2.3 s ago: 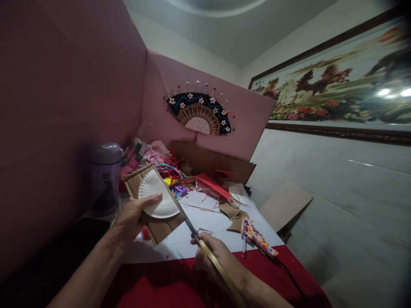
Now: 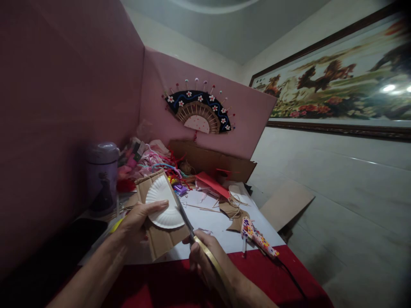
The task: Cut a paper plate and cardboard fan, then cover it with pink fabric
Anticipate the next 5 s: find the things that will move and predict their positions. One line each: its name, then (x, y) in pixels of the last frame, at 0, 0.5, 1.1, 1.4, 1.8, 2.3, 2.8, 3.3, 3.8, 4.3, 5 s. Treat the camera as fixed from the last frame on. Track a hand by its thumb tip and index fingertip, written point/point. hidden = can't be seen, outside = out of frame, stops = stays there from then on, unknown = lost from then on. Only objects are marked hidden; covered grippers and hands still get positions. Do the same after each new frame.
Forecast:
white half paper plate on brown cardboard backing: (162, 209) (161, 209) (166, 212) (165, 211) (165, 213) (167, 215) (169, 216) (168, 217) (172, 219) (175, 223) (173, 223)
gold-handled scissors: (193, 234) (190, 238) (193, 231) (193, 232) (192, 232) (192, 234) (192, 229) (190, 231) (192, 227) (194, 223) (192, 221)
left hand: (169, 205)/(168, 203) (169, 205)/(166, 203) (174, 208)/(174, 209) (173, 207)/(172, 208) (174, 208)/(172, 209) (175, 211)/(174, 213) (176, 211)/(176, 215) (179, 214)/(178, 215) (181, 215)/(181, 217) (182, 219)/(182, 219) (183, 221)/(183, 221)
right hand: (194, 243)/(184, 248) (184, 247)/(186, 255) (192, 231)/(184, 243) (193, 236)/(187, 249) (190, 235)/(182, 246) (194, 231)/(180, 247) (194, 227)/(176, 239) (194, 229)/(182, 245) (198, 223)/(182, 241) (199, 219)/(186, 241) (196, 218)/(189, 236)

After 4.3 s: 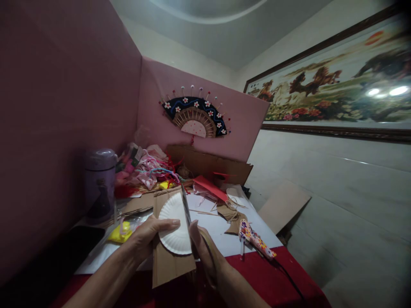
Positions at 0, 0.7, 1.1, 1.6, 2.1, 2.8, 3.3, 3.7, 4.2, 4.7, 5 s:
white half paper plate on brown cardboard backing: (173, 228) (171, 228) (172, 231) (167, 233) (173, 242) (184, 227) (183, 225) (181, 231) (183, 215) (179, 208) (178, 208)
gold-handled scissors: (192, 227) (190, 225) (190, 220) (200, 206) (199, 203) (211, 203) (211, 202) (211, 200) (215, 200) (217, 206) (214, 207)
right hand: (196, 222)/(184, 245) (193, 222)/(187, 240) (191, 219)/(187, 235) (204, 199)/(190, 210) (189, 216)/(190, 207) (198, 210)/(204, 209) (197, 208)/(202, 209) (204, 206)/(201, 204) (204, 206)/(208, 208) (199, 207)/(205, 209) (198, 210)/(203, 210)

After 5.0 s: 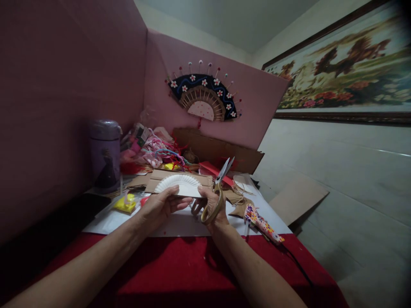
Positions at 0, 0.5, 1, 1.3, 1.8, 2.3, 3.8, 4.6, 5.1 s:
white half paper plate on brown cardboard backing: (179, 183) (177, 184) (172, 185) (171, 187) (164, 184) (164, 146) (154, 152) (155, 152) (161, 154)
gold-handled scissors: (217, 185) (214, 189) (210, 187) (208, 187) (208, 187) (199, 184) (194, 185) (196, 184) (196, 182)
left hand: (180, 189)/(183, 188) (180, 191)/(180, 191) (178, 189)/(178, 191) (181, 189)/(181, 194) (176, 185)/(174, 186) (177, 147)/(173, 148) (168, 152)/(165, 153) (168, 152)/(165, 153) (175, 155)/(172, 158)
right hand: (200, 186)/(205, 188) (198, 189)/(200, 190) (193, 190)/(197, 190) (191, 191)/(197, 191) (197, 181)/(194, 188) (205, 178)/(189, 187) (199, 181)/(187, 190) stops

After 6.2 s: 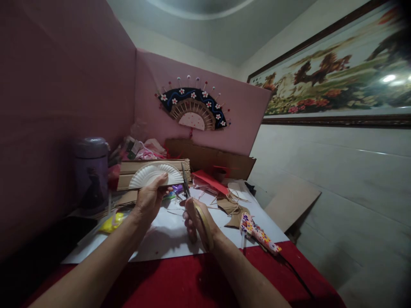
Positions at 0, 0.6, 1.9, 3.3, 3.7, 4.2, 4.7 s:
white half paper plate on brown cardboard backing: (155, 175) (155, 175) (160, 177) (165, 181) (166, 183) stops
left hand: (169, 175)/(166, 178) (168, 175)/(164, 179) (173, 180)/(170, 184) (175, 184)/(171, 190) (175, 187)/(171, 193) (173, 188)/(167, 196) (176, 189)/(169, 197)
right hand: (187, 195)/(182, 206) (180, 199)/(180, 211) (183, 200)/(183, 209) (189, 206)/(189, 219) (198, 199)/(188, 222) (186, 208)/(189, 221) (204, 200)/(186, 227)

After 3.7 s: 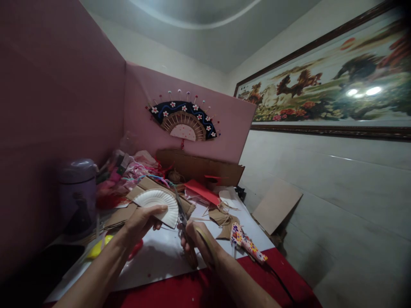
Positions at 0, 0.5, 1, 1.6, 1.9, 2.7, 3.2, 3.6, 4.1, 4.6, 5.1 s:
white half paper plate on brown cardboard backing: (159, 203) (158, 204) (161, 205) (162, 208) (161, 208) (163, 214) (163, 218) (164, 217) (163, 217) (163, 218) (165, 223)
gold-handled scissors: (184, 221) (184, 225) (186, 224) (188, 224) (187, 226) (188, 224) (190, 229) (191, 225) (189, 228) (189, 232) (188, 226)
left hand: (168, 206)/(164, 213) (166, 208)/(160, 216) (169, 209)/(162, 219) (169, 212)/(167, 220) (167, 213)/(163, 221) (168, 223)/(163, 230) (166, 228)/(162, 236) (168, 227)/(163, 234) (168, 226)/(164, 234) (167, 227)/(164, 234) (167, 234)/(163, 244)
right hand: (190, 221)/(181, 242) (179, 230)/(182, 241) (196, 222)/(179, 248) (186, 225)/(186, 240) (181, 231)/(178, 234) (187, 229)/(183, 238) (193, 229)/(181, 237) (199, 231)/(185, 240) (191, 232)/(181, 240) (185, 240)/(182, 242) (186, 232)/(188, 242)

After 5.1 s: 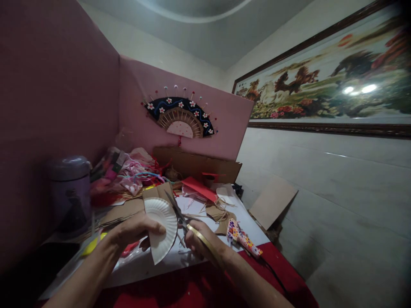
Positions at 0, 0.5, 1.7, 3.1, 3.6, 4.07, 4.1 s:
white half paper plate on brown cardboard backing: (161, 220) (161, 222) (165, 217) (157, 205) (160, 208) stops
gold-handled scissors: (184, 222) (184, 227) (192, 214) (194, 245) (187, 231) stops
left hand: (163, 231)/(158, 241) (162, 233)/(163, 238) (171, 228)/(174, 233) (166, 196)/(162, 198) (169, 198)/(166, 201) stops
right hand: (182, 229)/(184, 238) (179, 237)/(181, 243) (180, 225)/(184, 210) (193, 257)/(187, 261) (180, 237)/(181, 242) (176, 239)/(181, 243) (176, 239)/(181, 243)

